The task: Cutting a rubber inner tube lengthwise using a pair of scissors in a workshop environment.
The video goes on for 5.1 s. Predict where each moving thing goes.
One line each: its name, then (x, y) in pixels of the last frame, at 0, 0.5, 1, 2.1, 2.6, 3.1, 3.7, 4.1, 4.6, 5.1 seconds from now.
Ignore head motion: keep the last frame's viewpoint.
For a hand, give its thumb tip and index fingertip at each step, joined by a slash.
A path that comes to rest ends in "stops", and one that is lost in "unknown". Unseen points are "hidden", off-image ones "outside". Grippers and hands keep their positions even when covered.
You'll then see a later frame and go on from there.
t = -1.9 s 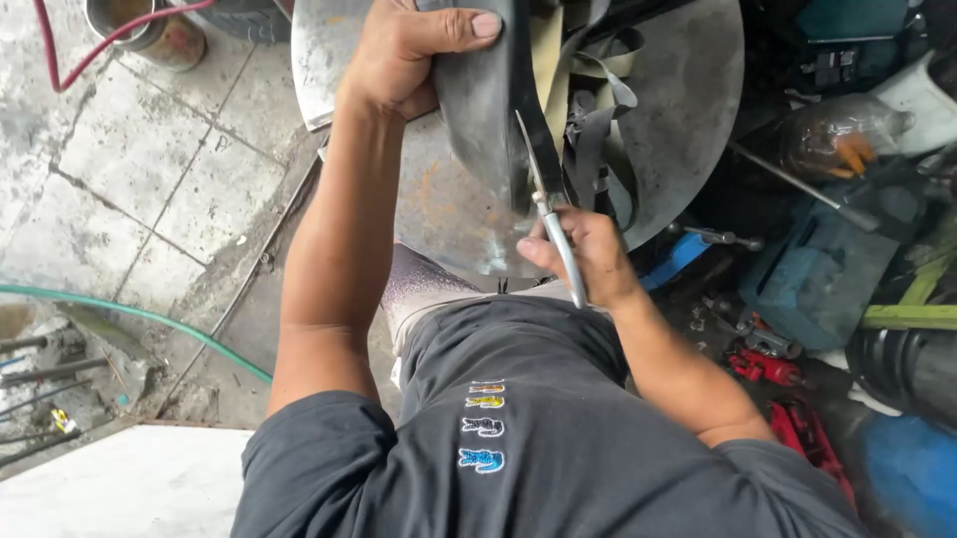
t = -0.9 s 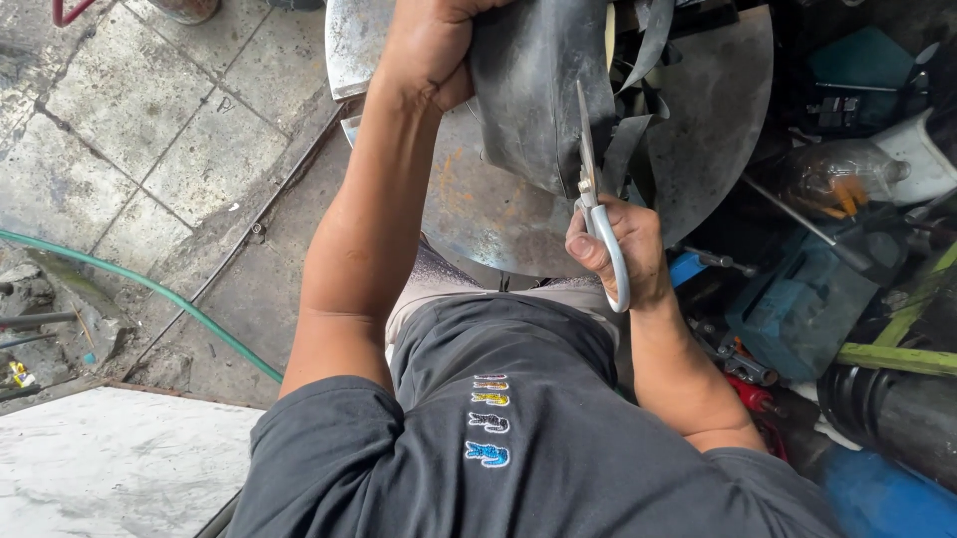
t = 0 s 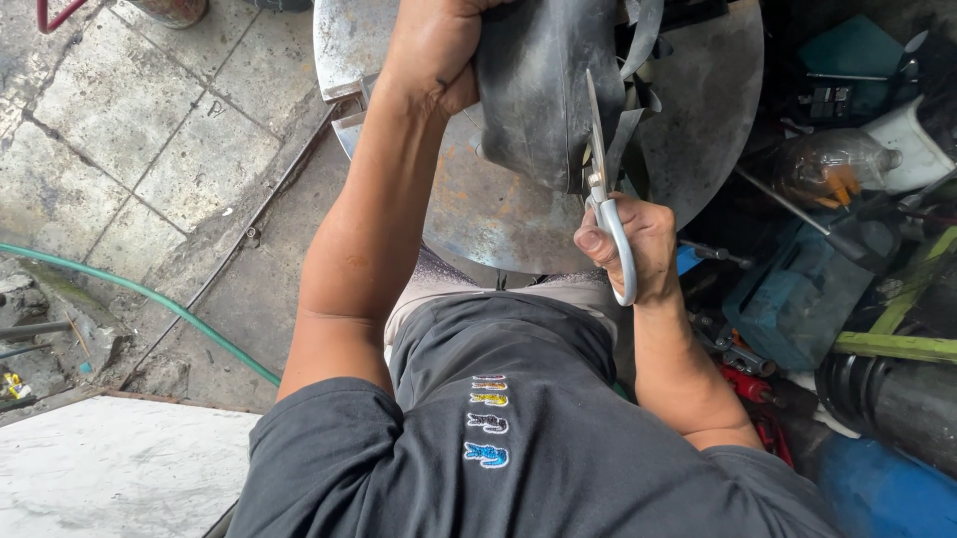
scissors with light gray handles: (600, 188) (601, 187) (601, 179) (614, 168) (618, 160) (616, 162) (614, 167) (613, 178) (618, 191) (625, 213)
dark gray rubber inner tube: (546, 87) (550, 90) (553, 94) (563, 101) (567, 97) (567, 99) (574, 117) (580, 97) (578, 108) (583, 132)
left hand: (542, 11)/outside (553, 9)/outside (557, 15)/outside (589, 55)/(585, 28) (594, 46)/(587, 20) (593, 51)/(587, 20) (600, 97)/(592, 35) (596, 137)/(599, 77) (595, 165)/(610, 95) (601, 109)/(609, 86)
right hand: (568, 221)/(582, 239) (587, 236)/(586, 251) (582, 229)/(582, 243) (602, 218)/(584, 212) (601, 212)/(589, 209) (594, 214)/(594, 230) (601, 219)/(587, 222) (603, 226)/(594, 242) (600, 243)/(607, 262) (609, 267)/(605, 264)

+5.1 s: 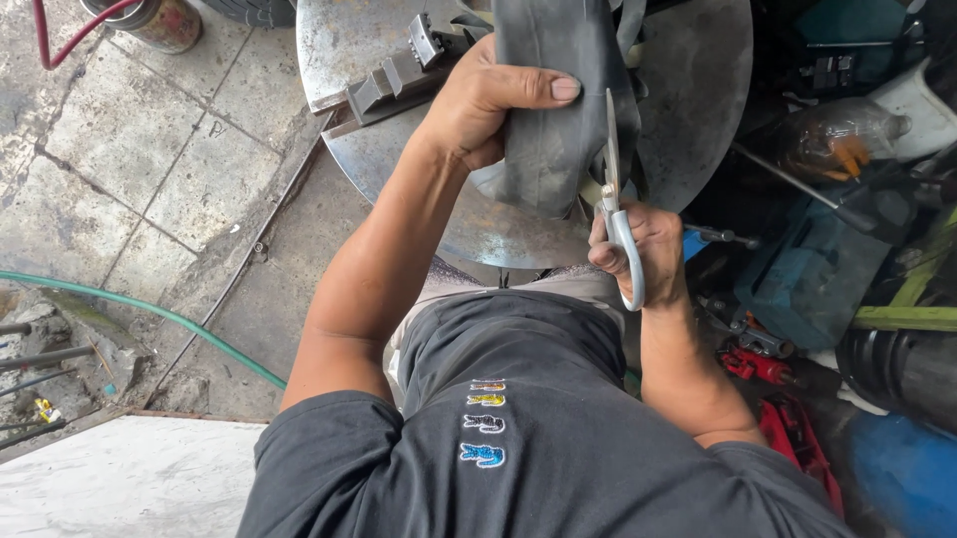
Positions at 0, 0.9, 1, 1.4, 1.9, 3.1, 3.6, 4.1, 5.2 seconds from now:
scissors with light gray handles: (612, 199) (588, 208) (590, 203) (592, 198) (584, 190) (591, 172) (590, 201) (611, 202) (612, 199)
dark gray rubber inner tube: (559, 120) (549, 109) (551, 107) (553, 114) (539, 122) (544, 135) (550, 141) (564, 137) (566, 141)
left hand: (574, 95)/(583, 71) (558, 141)/(565, 123) (560, 139)/(572, 116) (562, 151)/(573, 128) (554, 168)/(569, 140) (560, 211)/(560, 192) (514, 117)/(577, 109) (579, 92)/(592, 76) (586, 89)/(589, 67)
right hand: (598, 254)/(597, 252) (578, 255)/(567, 250) (579, 251)/(569, 244) (584, 243)/(570, 248) (577, 243)/(579, 254) (558, 212)/(582, 235) (550, 233)/(567, 241) (581, 242)/(597, 255) (589, 236)/(600, 263)

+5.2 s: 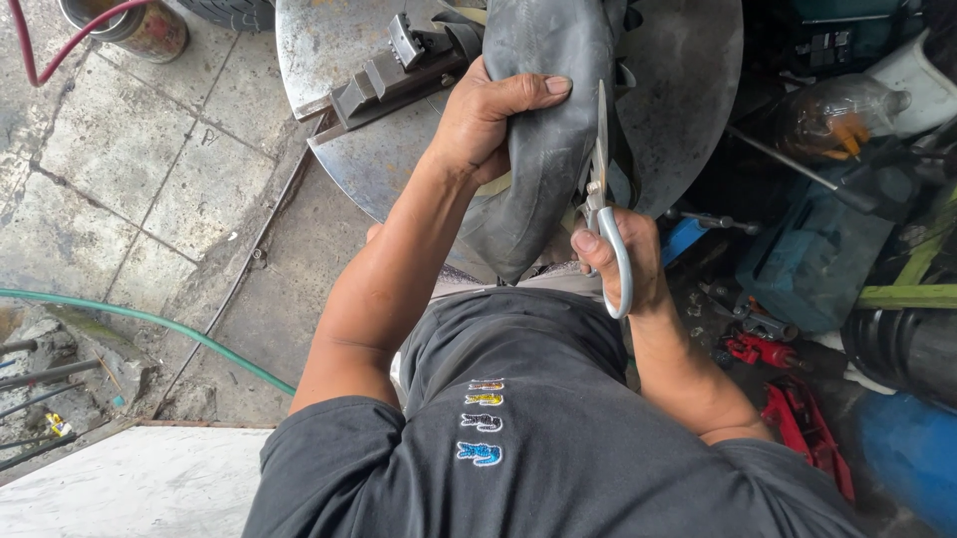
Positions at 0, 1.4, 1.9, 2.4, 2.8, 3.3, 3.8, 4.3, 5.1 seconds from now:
scissors with light gray handles: (600, 197) (601, 197) (604, 196) (596, 194) (597, 196) (604, 192) (619, 195) (637, 183) (620, 179)
dark gray rubber inner tube: (549, 142) (552, 161) (552, 170) (548, 138) (553, 147) (562, 150) (567, 156) (591, 152) (570, 168)
left hand: (565, 89)/(568, 65) (575, 135)/(571, 105) (577, 147)/(569, 111) (577, 168)/(564, 147) (577, 190)/(570, 164) (572, 202)/(568, 179) (543, 88)/(561, 93) (607, 102)/(606, 55) (580, 136)/(583, 70)
right hand: (577, 236)/(590, 263) (578, 235)/(589, 263) (590, 236)/(590, 257) (572, 221)/(588, 255) (575, 218)/(589, 249) (584, 213)/(596, 244) (610, 238)/(605, 258) (620, 229)/(644, 238) (612, 222)/(603, 250)

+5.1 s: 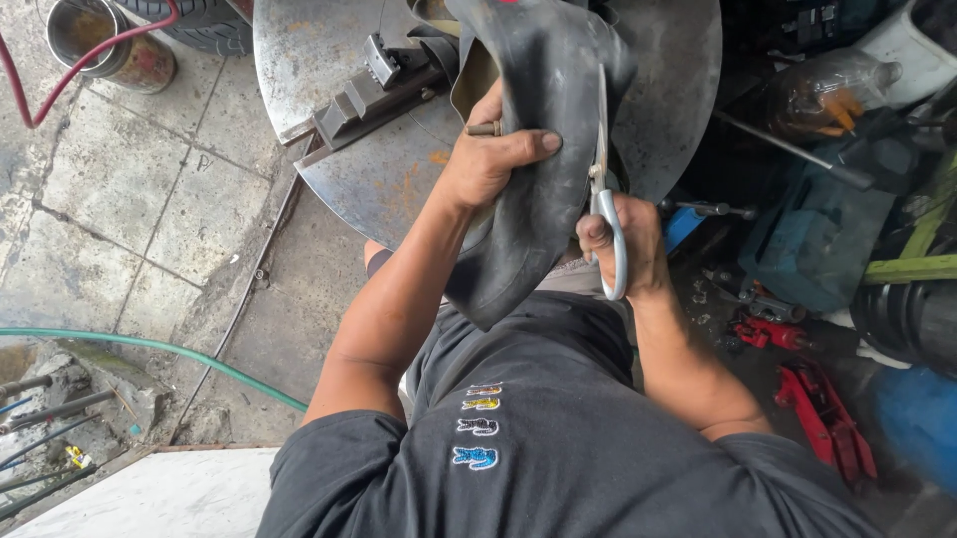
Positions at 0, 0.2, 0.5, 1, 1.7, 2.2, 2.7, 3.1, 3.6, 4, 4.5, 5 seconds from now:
scissors with light gray handles: (601, 179) (600, 179) (595, 186) (590, 183) (586, 175) (592, 171) (609, 158) (601, 163) (598, 156) (600, 152) (606, 148) (620, 147)
dark gray rubber inner tube: (550, 172) (551, 182) (551, 154) (544, 160) (547, 156) (546, 157) (555, 150) (550, 152) (547, 166) (549, 171) (553, 157) (564, 149)
left hand: (558, 140)/(556, 74) (559, 158)/(562, 93) (552, 175)/(558, 111) (553, 186)/(551, 122) (525, 152)/(495, 109) (536, 18)/(550, 26) (585, 72)/(576, 33) (578, 83)/(572, 54) (582, 124)/(572, 98) (579, 142)/(569, 118) (571, 37)/(572, 38) (610, 68)/(589, 56)
right hand: (595, 224)/(591, 250) (595, 220)/(588, 241) (591, 226)/(578, 242) (580, 207)/(566, 235) (544, 217)/(583, 240) (568, 222)/(620, 230) (584, 194)/(612, 222) (590, 206)/(606, 227) (588, 194)/(595, 213) (586, 188)/(609, 209) (588, 180)/(604, 214) (612, 174)/(611, 212)

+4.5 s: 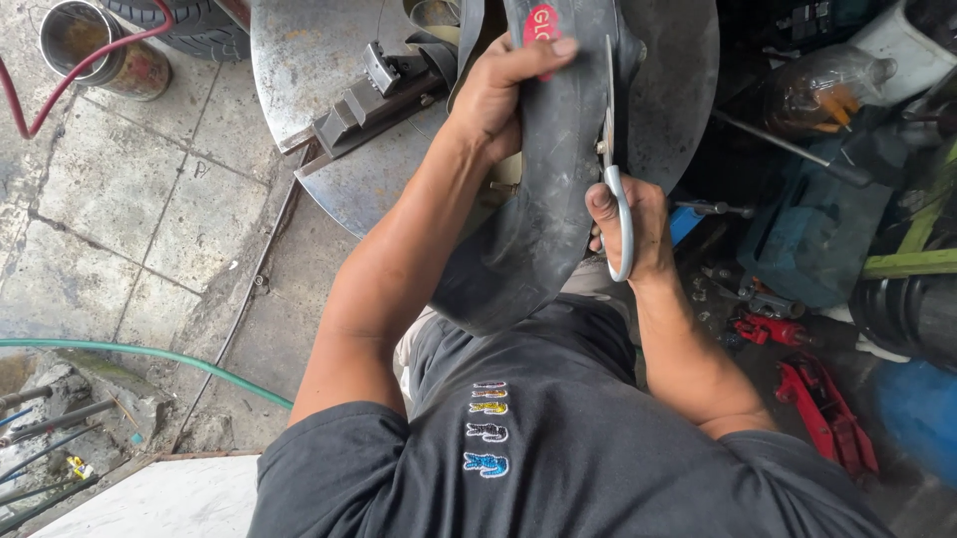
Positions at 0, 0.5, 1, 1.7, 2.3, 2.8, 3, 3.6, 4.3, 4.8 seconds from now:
scissors with light gray handles: (609, 157) (623, 156) (616, 163) (614, 161) (608, 164) (624, 156) (626, 154) (636, 151) stops
dark gray rubber inner tube: (556, 167) (568, 160) (561, 164) (558, 171) (559, 170) (567, 170) (570, 171) (574, 167) (589, 153) (590, 157)
left hand: (574, 49)/(574, 50) (613, 79)/(591, 68) (596, 116)/(584, 95) (591, 141)/(589, 116) (545, 44)/(575, 49) (604, 91)/(600, 64) (602, 95)/(595, 61) (611, 144)/(599, 126) (629, 96)/(628, 63) (625, 124)/(624, 104)
right hand: (592, 190)/(608, 221) (616, 184)/(614, 220) (608, 193)/(597, 226) (609, 188)/(592, 229) (593, 192)/(594, 229) (613, 188)/(607, 222) (616, 190)/(609, 221) (627, 187)/(631, 218) (630, 214)/(625, 219) (633, 206)/(627, 230)

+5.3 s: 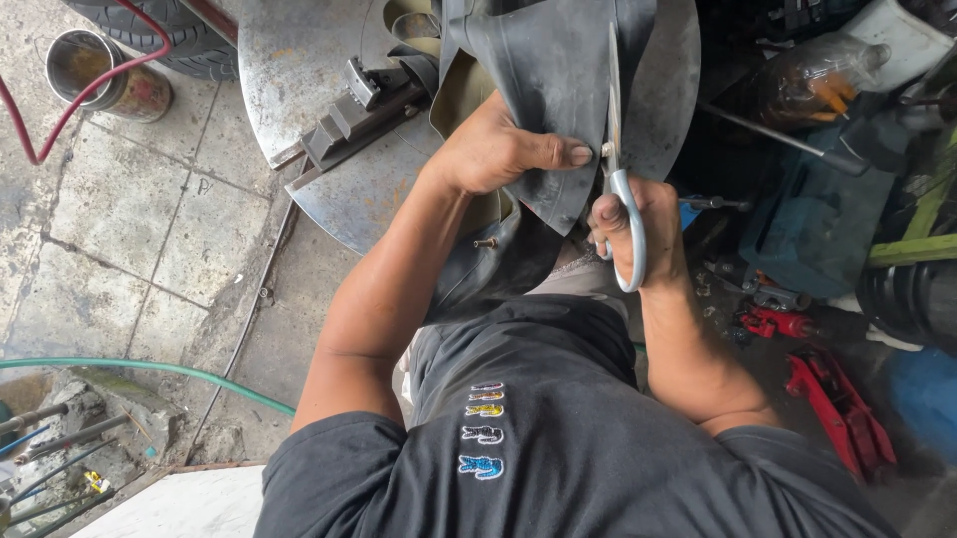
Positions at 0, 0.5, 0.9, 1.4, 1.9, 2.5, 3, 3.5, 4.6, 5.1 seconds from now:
scissors with light gray handles: (613, 157) (634, 160) (657, 159) (670, 156) (654, 162) (625, 162) (619, 161) (625, 155) (639, 94) (638, 123)
dark gray rubber inner tube: (561, 127) (584, 127) (600, 130) (616, 146) (608, 142) (578, 164) (565, 138) (567, 141) (566, 138) (586, 139)
left hand: (586, 159)/(583, 141) (600, 181)/(606, 158) (599, 14)/(620, 24) (661, 66)/(659, 57) (638, 68)/(633, 25) (600, 130)/(598, 75) (586, 162)/(590, 125) (577, 181)/(586, 151) (610, 4)/(551, 18) (618, 35)/(585, 32)
right hand: (605, 205)/(605, 224) (591, 204)/(592, 196) (599, 204)/(664, 223) (648, 199)/(641, 216) (641, 213)/(643, 227) (611, 207)/(634, 227) (609, 210)/(628, 226) (600, 193)/(610, 226) (599, 143)/(658, 160) (618, 168)/(649, 190)

